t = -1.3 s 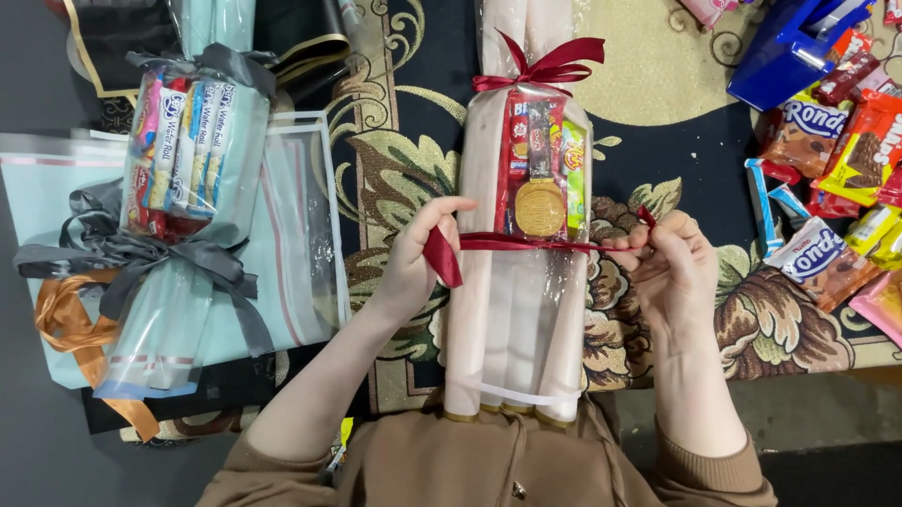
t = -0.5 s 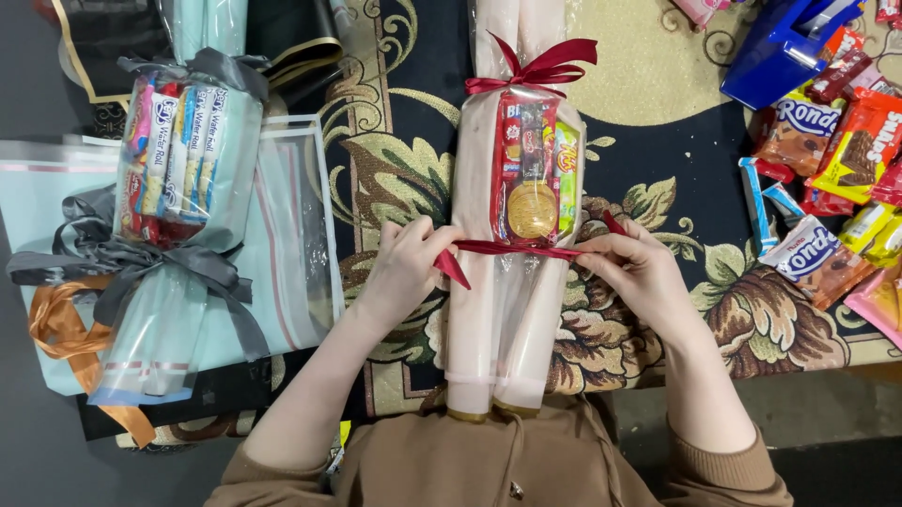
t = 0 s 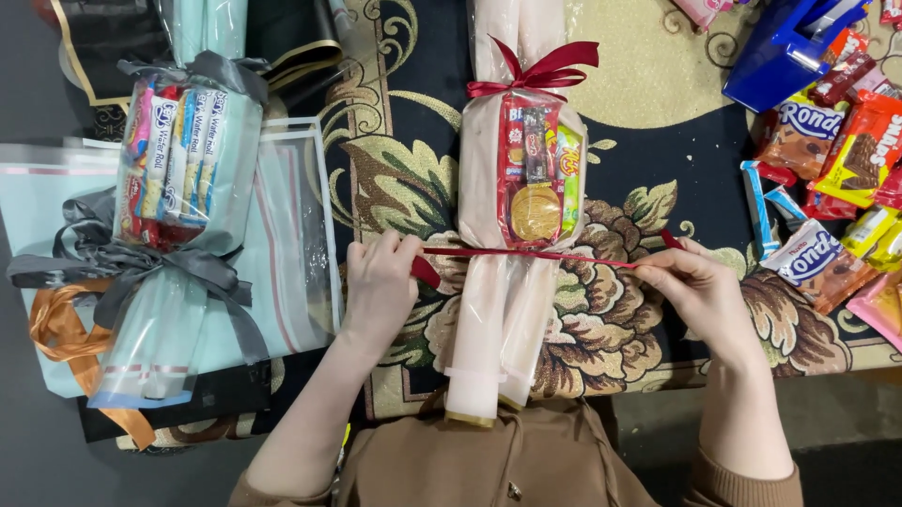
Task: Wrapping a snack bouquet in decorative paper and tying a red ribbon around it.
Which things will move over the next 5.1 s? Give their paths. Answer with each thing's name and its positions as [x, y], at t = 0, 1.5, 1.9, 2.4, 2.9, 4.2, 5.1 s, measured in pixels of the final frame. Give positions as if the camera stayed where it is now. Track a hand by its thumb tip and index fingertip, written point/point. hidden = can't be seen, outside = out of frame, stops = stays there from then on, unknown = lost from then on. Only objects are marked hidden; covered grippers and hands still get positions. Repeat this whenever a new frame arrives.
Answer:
pink-wrapped snack bouquet: [521, 190] [530, 187] [530, 188] [530, 187] [536, 186] [544, 196] [548, 197]
red satin ribbon: [519, 253] [530, 258] [528, 259] [535, 254] [524, 254] [529, 266] [555, 254]
left hand: [389, 270]/[416, 257] [491, 264]/[487, 262] [496, 273]/[491, 261] [508, 298]/[491, 258] [490, 278]/[485, 246] [466, 267]/[461, 269] [538, 258]/[558, 247]
right hand: [642, 272]/[640, 273] [601, 260]/[601, 253] [556, 278]/[565, 269] [568, 278]/[577, 252] [569, 270]/[599, 224] [625, 286]/[621, 287] [573, 267]/[546, 262]

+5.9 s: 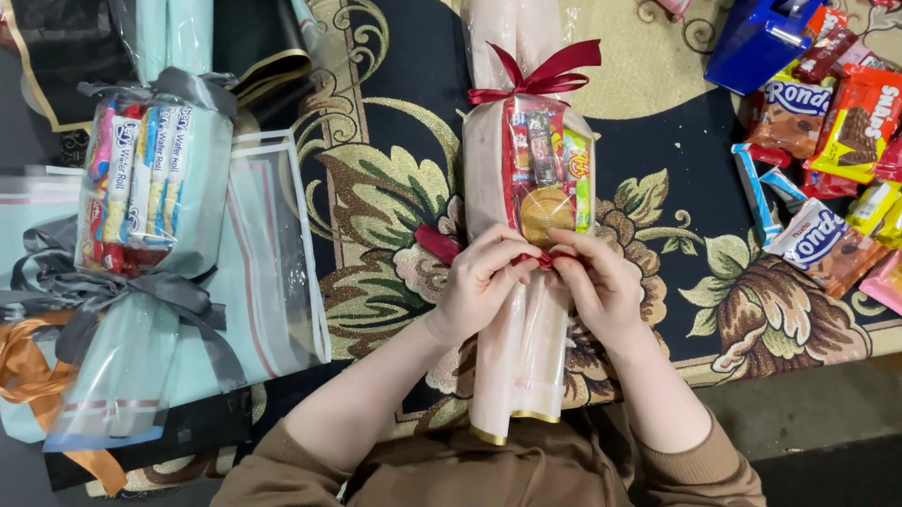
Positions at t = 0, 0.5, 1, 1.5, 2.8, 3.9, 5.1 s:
pink-wrapped snack bouquet: [530, 189] [530, 195] [531, 195] [537, 193] [530, 194] [523, 198] [513, 199]
red satin ribbon: [543, 259] [551, 267] [540, 269] [558, 271] [554, 275] [536, 273] [508, 273]
left hand: [533, 259]/[544, 256] [542, 262]/[549, 261] [547, 271]/[552, 264] [543, 286]/[558, 284] [540, 281]/[528, 272] [490, 271]/[490, 274] [459, 254]/[445, 269]
right hand: [560, 256]/[556, 233] [563, 256]/[555, 251] [545, 273]/[548, 274] [560, 268]/[550, 264] [566, 272]/[572, 257] [578, 270]/[581, 263] [588, 275]/[579, 287]

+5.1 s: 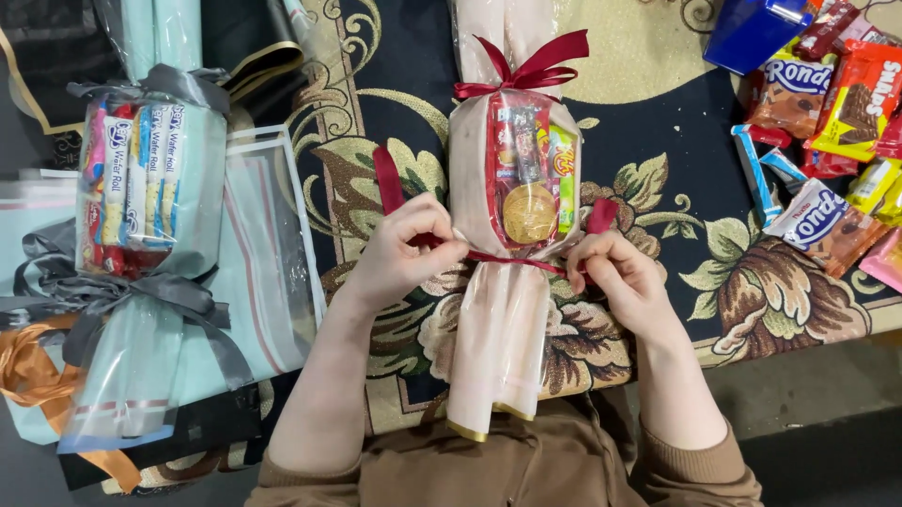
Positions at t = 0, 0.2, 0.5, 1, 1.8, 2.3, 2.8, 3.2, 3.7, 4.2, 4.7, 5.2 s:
red satin ribbon: [513, 261] [535, 265] [545, 260] [544, 263] [546, 269] [551, 274] [538, 260] [542, 272] [555, 268] [554, 262] [551, 265] [546, 272]
left hand: [463, 243]/[449, 259] [501, 265]/[514, 264] [526, 262]/[548, 250] [546, 266]/[553, 258] [548, 266]/[550, 271] [538, 256]/[546, 265] [538, 253]/[548, 256] [541, 268]/[551, 263] [540, 262]/[543, 258] [546, 268]/[561, 242] [548, 264]/[557, 256] [546, 270]/[557, 266]
right hand: [593, 260]/[584, 272] [574, 266]/[558, 270] [561, 269]/[546, 266] [552, 270]/[560, 249] [554, 268]/[551, 257] [567, 266]/[563, 263] [536, 278]/[537, 275] [551, 269]/[554, 266] [558, 263]/[567, 248] [552, 265]/[559, 253] [550, 271]/[558, 265] [547, 277]/[551, 277]

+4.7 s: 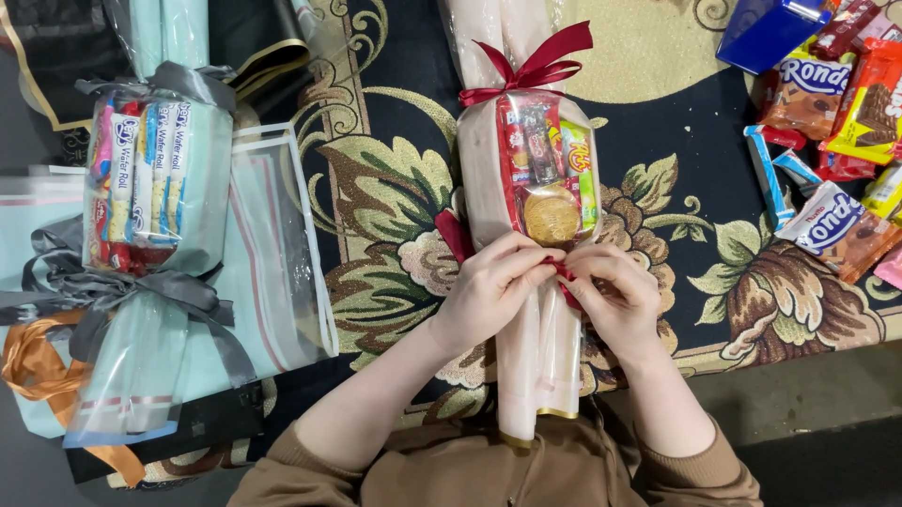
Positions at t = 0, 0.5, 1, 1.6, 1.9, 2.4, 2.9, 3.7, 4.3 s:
left hand: [556, 265]/[565, 257] [554, 271]/[564, 267] [554, 285]/[568, 277] [539, 262]/[550, 255] [529, 265]/[536, 259] [560, 299]/[548, 270] [550, 277]/[537, 273] [549, 272]/[524, 289] [524, 260]/[528, 284]
right hand: [557, 273]/[565, 266] [553, 278]/[558, 278] [563, 267]/[553, 267] [573, 277]/[568, 272] [574, 274]/[570, 271] [571, 277]/[568, 273] [570, 276]/[574, 272] [565, 279]/[564, 272] [580, 276]/[580, 271]

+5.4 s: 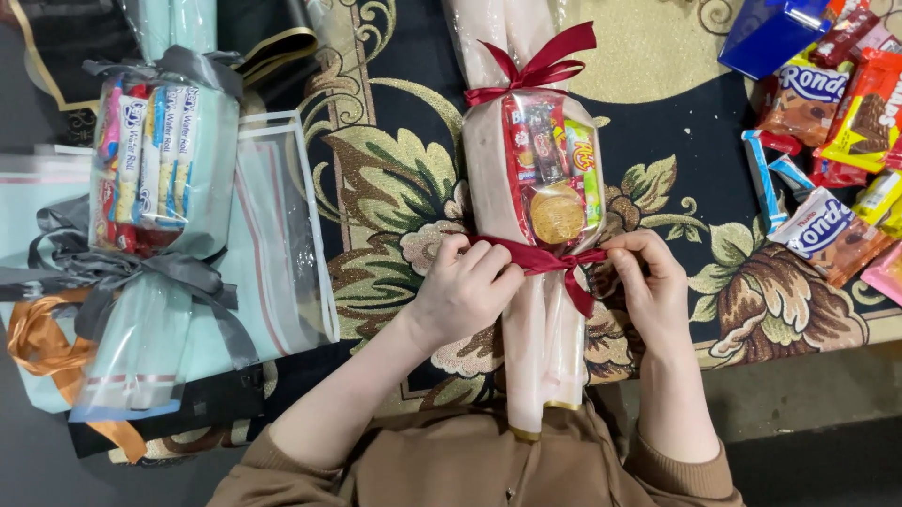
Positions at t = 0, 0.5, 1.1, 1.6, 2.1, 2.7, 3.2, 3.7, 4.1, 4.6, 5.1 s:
pink-wrapped snack bouquet: [534, 187] [533, 188] [535, 187] [533, 186] [542, 182] [564, 165] [579, 182] [588, 167] [542, 104] [566, 89] [541, 76]
red satin ribbon: [561, 262] [555, 264] [554, 264] [554, 267] [557, 264] [548, 266] [556, 275] [563, 255] [555, 203] [569, 191] [555, 177]
left hand: [512, 266]/[505, 278] [518, 276]/[497, 275] [516, 274]/[497, 279] [501, 270]/[487, 281] [491, 176]/[472, 167] [496, 72]/[531, 74] [506, 81]/[549, 91] [520, 75]/[569, 105] [463, 68]/[499, 89] [468, 58]/[521, 75] [455, 62]/[497, 78]
right hand: [613, 247]/[607, 245] [603, 257]/[599, 238] [610, 252]/[609, 262] [616, 251]/[616, 262] [622, 170]/[598, 164] [650, 92]/[622, 95] [672, 82]/[637, 90] [681, 79]/[648, 88] [640, 100]/[603, 104] [645, 74]/[605, 90] [602, 133]/[639, 57]

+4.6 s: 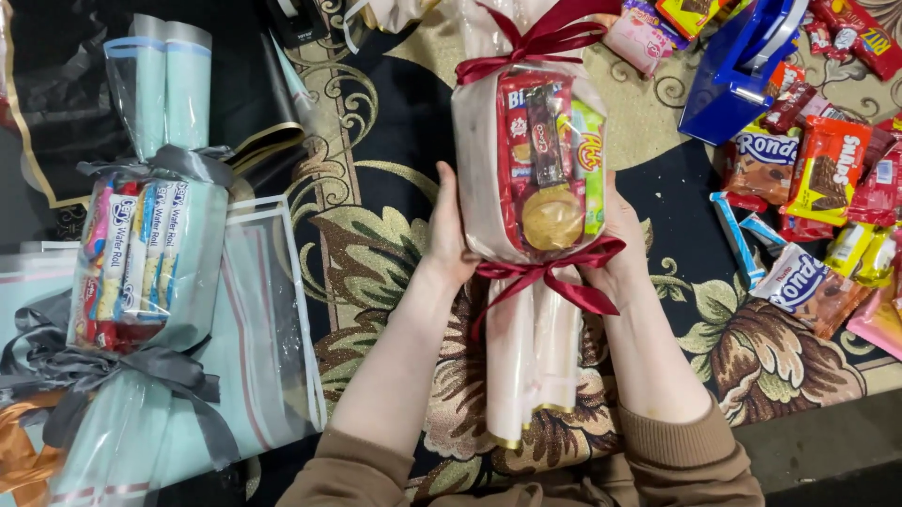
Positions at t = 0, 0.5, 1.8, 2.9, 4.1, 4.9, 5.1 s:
pink-wrapped snack bouquet: [531, 176] [507, 165] [523, 174] [549, 199] [607, 189] [551, 268] [551, 274]
red satin ribbon: [544, 269] [529, 257] [532, 271] [542, 298] [579, 295] [513, 356] [512, 360]
left hand: [437, 155]/[489, 163] [425, 157]/[467, 166] [442, 168]/[479, 173] [480, 164]/[514, 170] [518, 207]/[525, 204] [486, 173]/[517, 194] [494, 174]/[531, 191]
right hand: [603, 162]/[569, 174] [569, 217]/[596, 145] [619, 187]/[593, 162] [622, 173]/[579, 177] [639, 178]/[598, 176] [652, 169]/[629, 180] [637, 171]/[622, 187]

